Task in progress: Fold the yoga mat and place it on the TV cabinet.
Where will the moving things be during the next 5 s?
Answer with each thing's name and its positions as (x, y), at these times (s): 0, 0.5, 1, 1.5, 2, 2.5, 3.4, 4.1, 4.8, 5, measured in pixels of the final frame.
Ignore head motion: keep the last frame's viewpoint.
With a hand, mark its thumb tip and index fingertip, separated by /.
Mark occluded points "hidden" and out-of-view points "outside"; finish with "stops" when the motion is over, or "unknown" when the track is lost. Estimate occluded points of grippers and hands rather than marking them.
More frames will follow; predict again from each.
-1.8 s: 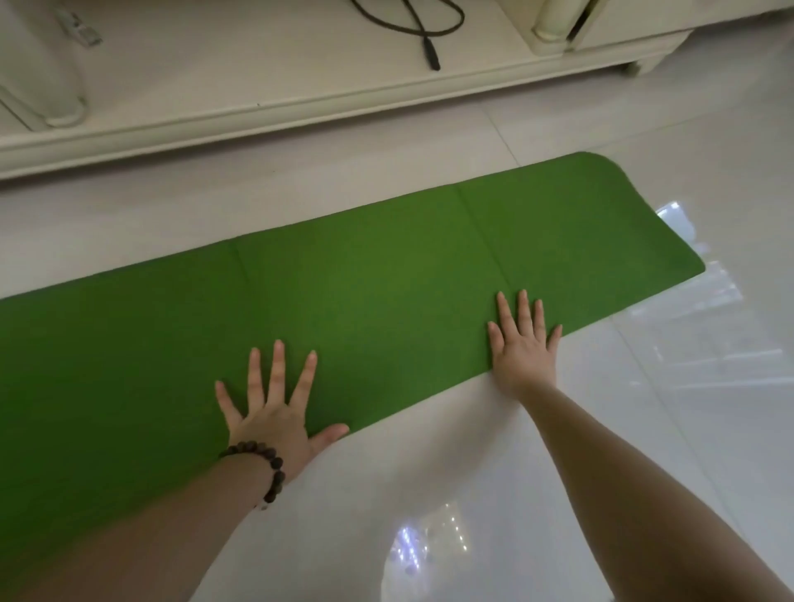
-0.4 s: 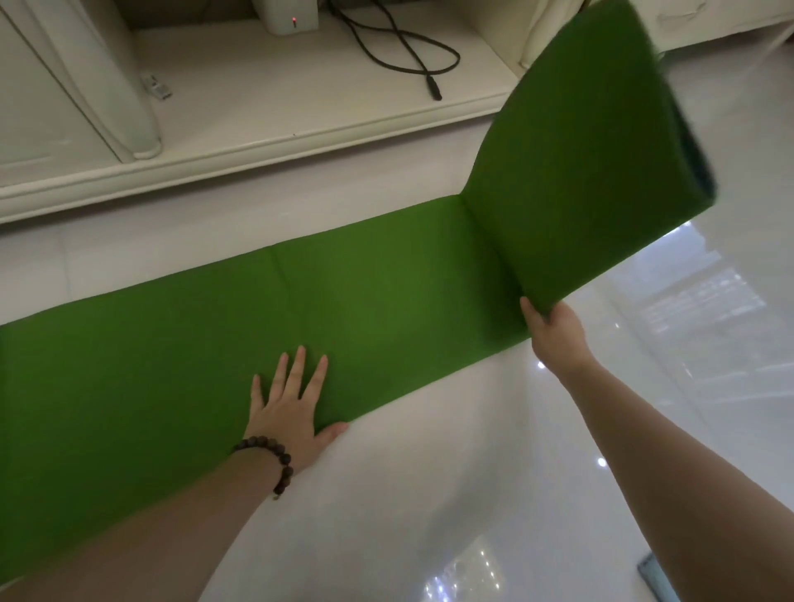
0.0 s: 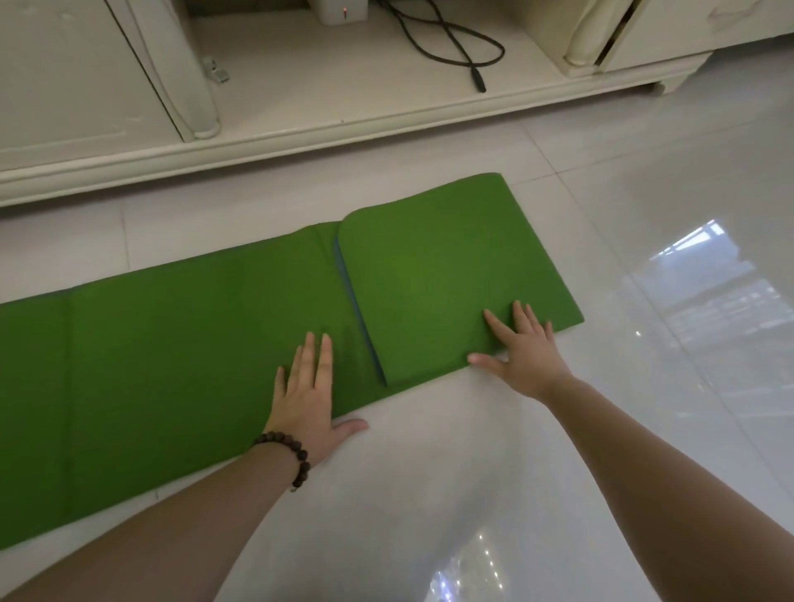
green yoga mat: (285, 329) (276, 330) (270, 331) (181, 350) (34, 364) outside (189, 347) (82, 367) outside outside
left hand: (372, 415)/(320, 333) (375, 394)/(376, 348) (336, 395)/(364, 343) (293, 366)/(295, 309) (117, 311)/(60, 226) outside (308, 342)/(236, 252) (130, 414)/(95, 384) outside outside
right hand: (468, 354)/(485, 305) (390, 399)/(400, 333) (426, 359)/(414, 321) (408, 345)/(398, 300) (144, 278)/(158, 221) outside (276, 175)/(287, 149) outside/(14, 305) (44, 438)/outside (80, 426)/outside

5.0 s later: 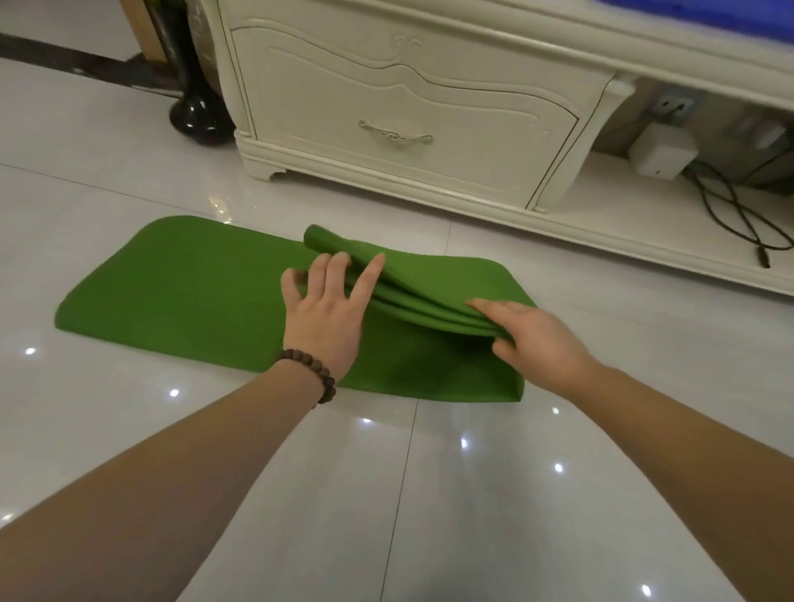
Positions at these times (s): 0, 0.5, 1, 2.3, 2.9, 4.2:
green yoga mat: (372, 304) (378, 319) (343, 313) (408, 348) (417, 322) (501, 284)
left hand: (350, 326)/(373, 254) (338, 325)/(362, 301) (348, 414)/(348, 337) (390, 438)/(422, 396) (411, 378)/(421, 330) (480, 174)/(560, 109)
right hand: (493, 335)/(469, 294) (474, 403)/(462, 345) (459, 447)/(440, 368) (511, 453)/(530, 396) (445, 391)/(451, 332) (530, 207)/(531, 145)

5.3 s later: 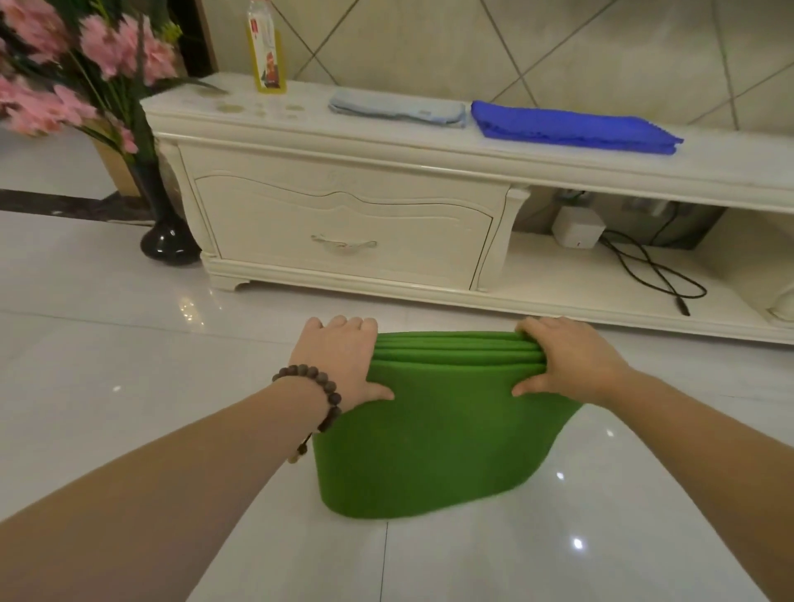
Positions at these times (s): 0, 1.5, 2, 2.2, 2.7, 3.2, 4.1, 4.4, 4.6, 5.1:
green yoga mat: (440, 410) (440, 452) (435, 446) (441, 449) (442, 451) (443, 451) (443, 454) (445, 475) (449, 486) (602, 413)
left hand: (403, 387)/(373, 339) (417, 543)/(390, 517) (418, 490)/(389, 437) (411, 485)/(383, 437) (405, 480)/(378, 436) (404, 481)/(381, 436) (388, 451)/(351, 407) (392, 473)/(351, 422) (390, 480)/(351, 423) (413, 411)/(309, 263)
right hand: (509, 397)/(511, 336) (484, 540)/(501, 507) (424, 485)/(416, 460) (396, 425)/(388, 399) (399, 395)/(396, 369) (487, 415)/(496, 388) (507, 462)/(532, 426) (515, 476)/(544, 436) (522, 486)/(552, 441) outside

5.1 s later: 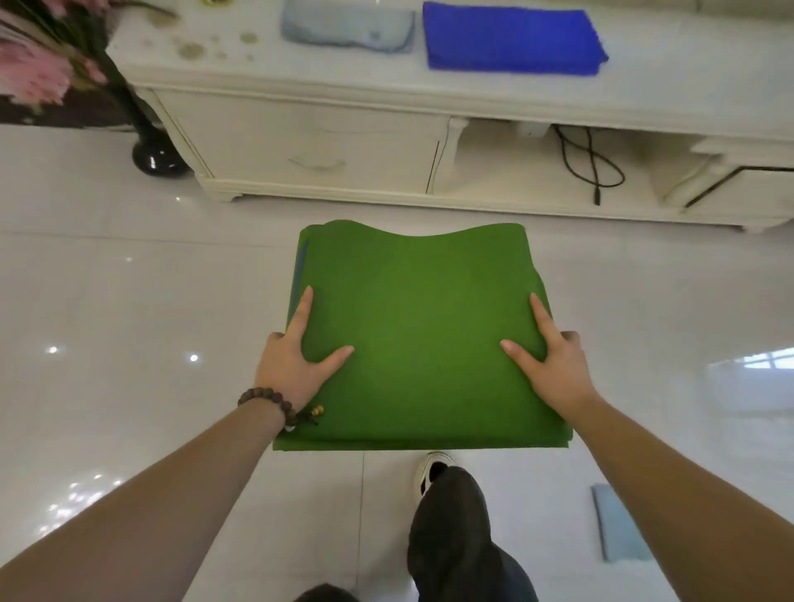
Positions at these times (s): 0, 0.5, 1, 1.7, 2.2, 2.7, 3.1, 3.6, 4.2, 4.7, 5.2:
green yoga mat: (419, 338) hidden hidden hidden outside outside outside outside outside outside outside
left hand: (353, 342)/(306, 282) outside/(381, 168) unknown

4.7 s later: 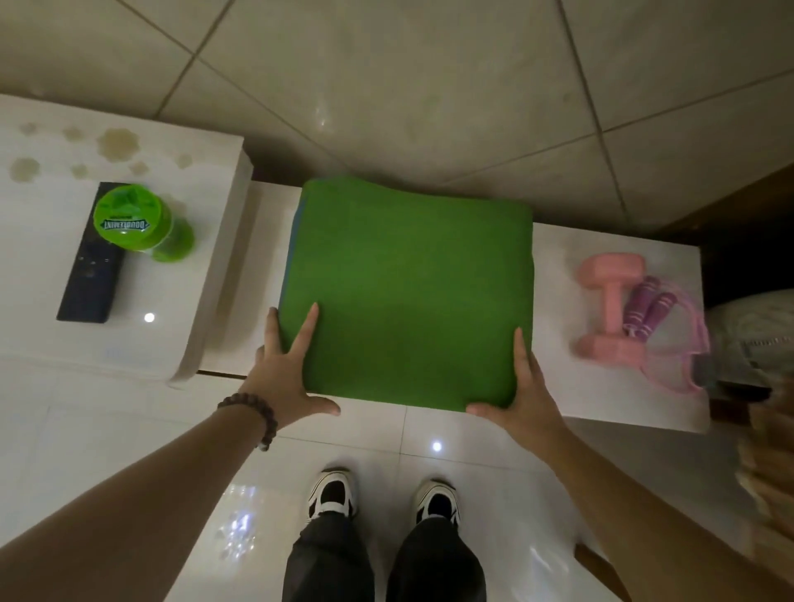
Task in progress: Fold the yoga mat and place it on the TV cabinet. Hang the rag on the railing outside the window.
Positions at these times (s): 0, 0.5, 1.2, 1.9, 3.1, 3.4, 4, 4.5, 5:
green yoga mat: (409, 295) (398, 270) stops
left hand: (342, 409)/(315, 305) (314, 360)/(301, 275) (340, 301)/(328, 261) (356, 222)/(343, 177) (345, 318)/(321, 268) (321, 292)/(273, 214) unknown
right hand: (464, 404)/(522, 325) (462, 377)/(494, 300) (350, 322)/(356, 284) (457, 232)/(475, 201) (448, 337)/(471, 296) (496, 312)/(519, 254) unknown

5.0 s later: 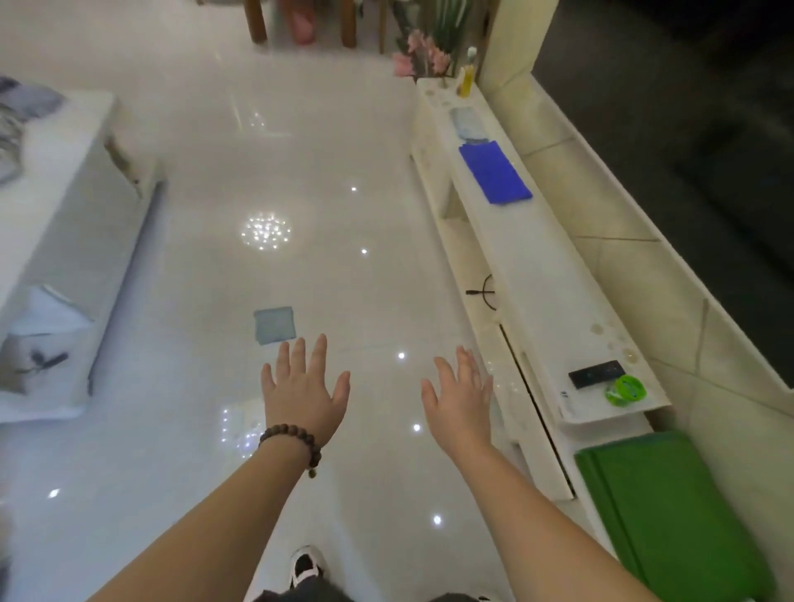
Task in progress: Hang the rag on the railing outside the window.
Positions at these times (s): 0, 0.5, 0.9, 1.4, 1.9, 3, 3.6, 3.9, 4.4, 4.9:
grey-blue rag: (274, 324) (274, 324) (274, 324) (274, 324) (274, 324) (268, 292) (265, 154) (266, 115) (241, 158) (77, 363)
left hand: (344, 368)/(319, 332) (214, 314)/(192, 287) (205, 237)/(185, 221) (194, 211)/(182, 199) (215, 245)/(212, 234) (244, 279)/(240, 269) (229, 123)/(233, 112) (237, 83)/(239, 60) (241, 92)/(268, 70) (139, 273)/(212, 259)
right hand: (429, 377)/(438, 354) (306, 313)/(319, 294) (268, 240)/(277, 229) (244, 225)/(253, 218) (246, 262)/(258, 258) (271, 292)/(271, 293) (272, 156)/(271, 151) (274, 105)/(278, 104) (250, 141)/(268, 142) (47, 353)/(78, 360)

